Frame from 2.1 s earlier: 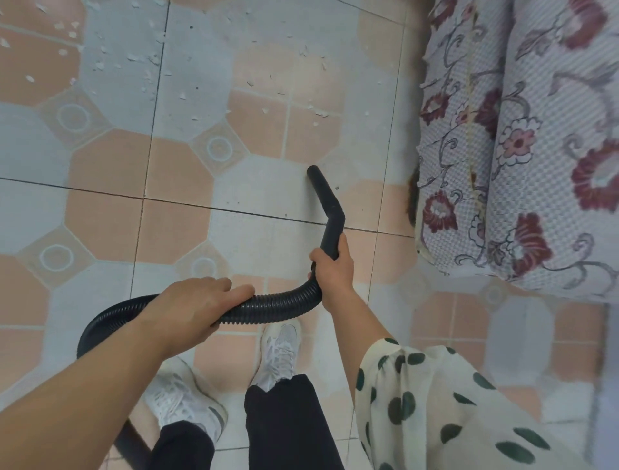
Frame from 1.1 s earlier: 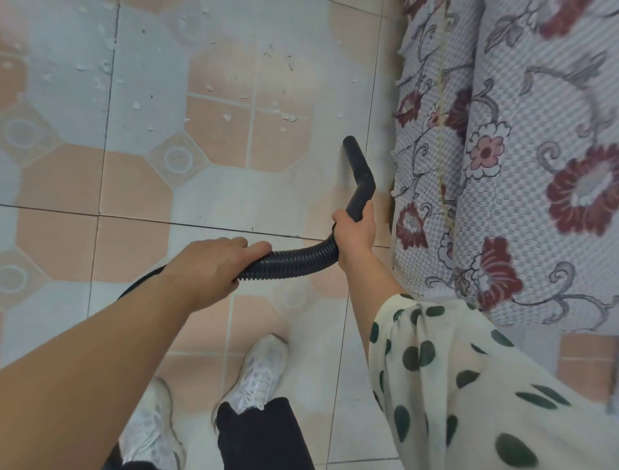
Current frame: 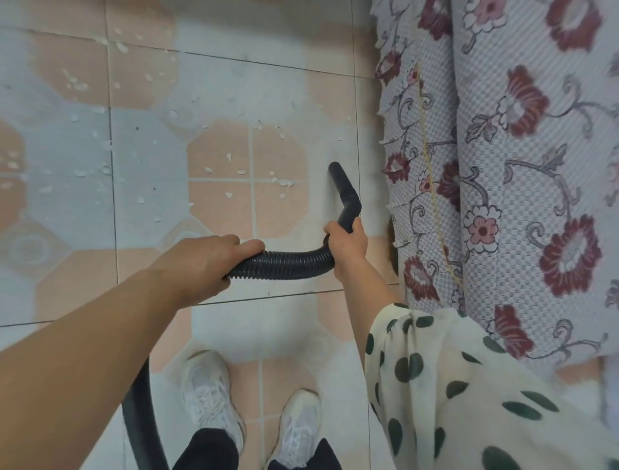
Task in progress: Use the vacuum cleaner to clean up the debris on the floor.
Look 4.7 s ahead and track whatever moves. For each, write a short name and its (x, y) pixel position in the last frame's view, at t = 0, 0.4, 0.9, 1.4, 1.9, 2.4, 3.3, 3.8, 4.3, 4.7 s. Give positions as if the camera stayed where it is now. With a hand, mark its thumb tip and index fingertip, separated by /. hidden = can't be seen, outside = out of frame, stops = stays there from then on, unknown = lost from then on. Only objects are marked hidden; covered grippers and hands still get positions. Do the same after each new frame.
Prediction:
black vacuum hose with nozzle: (294, 265) (296, 232) (328, 186) (323, 173) (326, 123) (327, 115) (302, 188) (284, 221) (268, 257) (259, 249)
left hand: (229, 264)/(264, 244) (231, 228)/(268, 208) (271, 185)/(299, 162) (265, 171)/(294, 148) (277, 133)/(299, 110) (280, 129)/(300, 106) (257, 201)/(267, 181) (232, 238)/(238, 225) (213, 272)/(219, 260) (205, 270)/(210, 257)
right hand: (329, 229)/(356, 218) (330, 198)/(357, 190) (351, 149)/(372, 140) (343, 132)/(358, 125) (359, 85)/(377, 81) (349, 72)/(363, 68) (323, 132)/(329, 120) (305, 160)/(313, 146) (300, 197)/(308, 185) (285, 189)/(296, 173)

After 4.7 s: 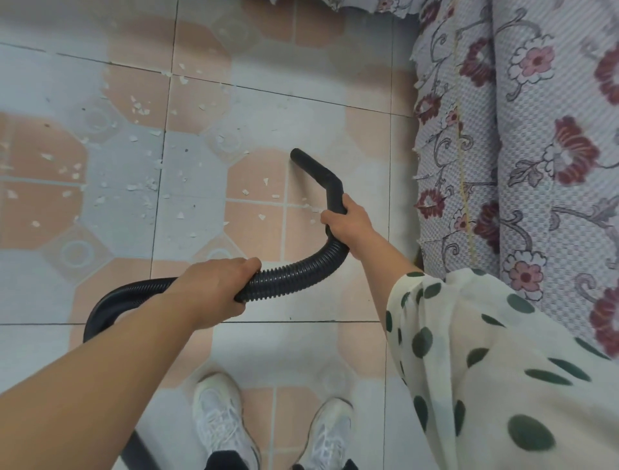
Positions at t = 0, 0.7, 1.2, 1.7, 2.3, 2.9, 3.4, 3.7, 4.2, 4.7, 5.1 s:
black vacuum hose with nozzle: (294, 276) (352, 369) (330, 342) (344, 347) (324, 232) (362, 119) (360, 113) (349, 129) (297, 148) (285, 122) (261, 104)
left hand: (242, 293)/(250, 281) (301, 376)/(315, 369) (275, 351)/(289, 344) (289, 344)/(305, 336) (269, 228)/(284, 216) (324, 129)/(330, 112) (328, 129)/(329, 113) (312, 143)/(315, 128) (257, 166)/(259, 154) (249, 143)/(248, 130) (231, 132)/(228, 117)
right hand: (323, 218)/(333, 204) (376, 309)/(379, 289) (355, 282)/(360, 265) (378, 296)/(378, 286) (363, 194)/(366, 189) (385, 76)/(391, 73) (382, 63)/(393, 56) (373, 81)/(379, 77) (312, 91)/(315, 84) (298, 65)/(303, 61) (261, 39)/(266, 31)

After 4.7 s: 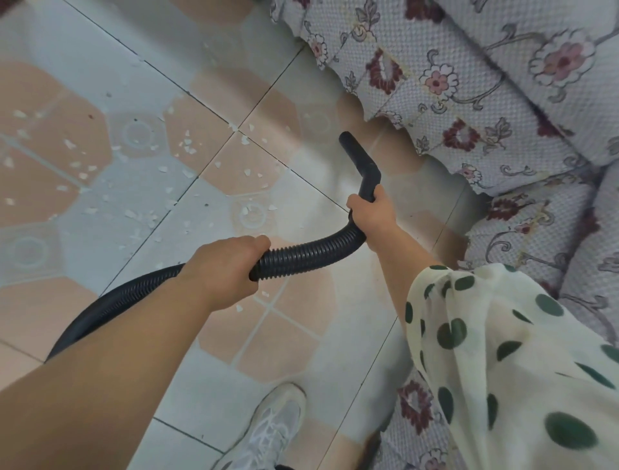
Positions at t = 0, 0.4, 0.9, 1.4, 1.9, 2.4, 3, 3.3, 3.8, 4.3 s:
black vacuum hose with nozzle: (306, 257) (294, 224) (277, 277) (260, 314) (230, 361) (221, 390) (185, 436) (187, 423) outside outside
left hand: (252, 270)/(258, 259) (242, 246)/(248, 232) (215, 296)/(220, 285) (185, 335)/(194, 319) (149, 385)/(154, 372) (128, 418)/(128, 411) (85, 469)/(89, 459) (88, 462)/(94, 450) outside outside
right hand: (352, 202)/(359, 198) (330, 160)/(340, 152) (314, 208)/(323, 198) (309, 244)/(318, 239) (286, 279)/(297, 269) (286, 312)/(299, 296) (256, 346)/(270, 327) (256, 336)/(272, 315) (319, 430)/(321, 407) (302, 430)/(312, 390)

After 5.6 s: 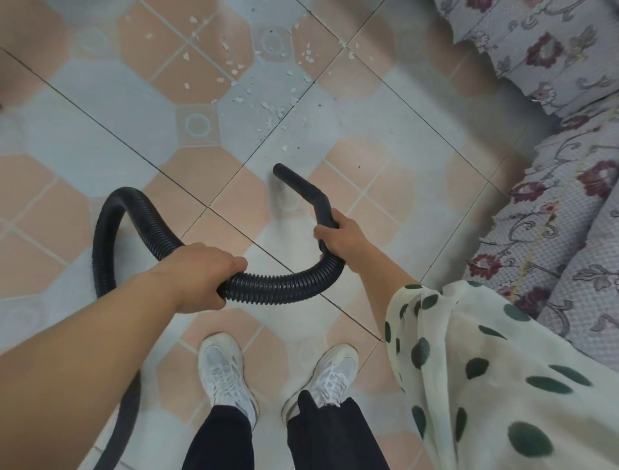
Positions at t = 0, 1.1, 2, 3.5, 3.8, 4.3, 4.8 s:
black vacuum hose with nozzle: (282, 289) (286, 220) (291, 246) (312, 173) (294, 167) (267, 152) (269, 175)
left hand: (228, 286)/(235, 277) (228, 217)/(232, 206) (235, 233)/(241, 224) (266, 155)/(273, 144) (244, 147)/(251, 139) (215, 138)/(220, 125) (213, 157)/(221, 148)
right hand: (314, 234)/(319, 225) (321, 170)/(326, 170) (326, 197)/(331, 192) (346, 134)/(364, 117) (333, 128)/(352, 113) (307, 109)/(329, 89) (310, 134)/(332, 109)

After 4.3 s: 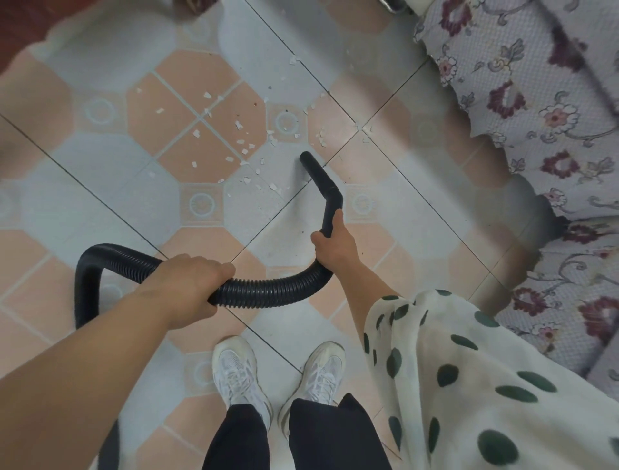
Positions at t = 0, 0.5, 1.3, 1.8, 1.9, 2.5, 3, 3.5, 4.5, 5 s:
black vacuum hose with nozzle: (271, 293) (271, 323) (330, 281) (377, 267) (379, 262) (394, 270) (366, 252) (362, 213) (333, 132) (337, 148)
left hand: (218, 291)/(225, 282) (215, 314)/(224, 307) (287, 281)/(294, 270) (342, 268)/(348, 257) (345, 264)/(352, 252) (355, 264)/(360, 254) (326, 252)/(330, 240) (323, 218)/(328, 206) (301, 148)/(300, 134) (301, 164)/(300, 150)
right hand: (317, 234)/(341, 207) (317, 263)/(342, 232) (366, 220)/(384, 187) (409, 218)/(424, 177) (412, 212)/(427, 173) (430, 223)/(445, 192) (396, 200)/(410, 168) (396, 162)/(410, 130) (351, 71)/(360, 31) (355, 86)/(362, 47)

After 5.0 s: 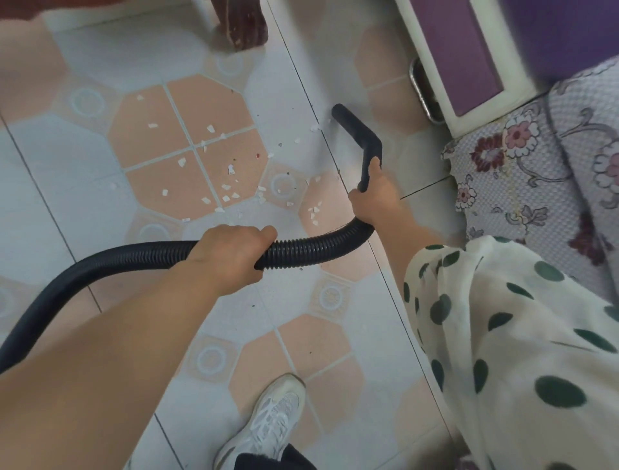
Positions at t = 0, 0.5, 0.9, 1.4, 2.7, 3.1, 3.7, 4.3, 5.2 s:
black vacuum hose with nozzle: (311, 250) (288, 280) (298, 328) (272, 358) (183, 398) (157, 468) (146, 389) (152, 410) outside
left hand: (259, 258)/(265, 242) (231, 283)/(237, 270) (239, 322)/(248, 310) (210, 353)/(216, 344) (102, 393)/(107, 385) (72, 455)/(82, 446) (55, 394)/(57, 388) (63, 419)/(66, 412) outside
right hand: (359, 189)/(381, 153) (337, 216)/(359, 179) (358, 271)/(382, 237) (340, 299)/(363, 266) (262, 334)/(294, 290) (239, 389)/(275, 339) (224, 314)/(254, 269) (220, 329)/(243, 276) (175, 399)/(203, 333)

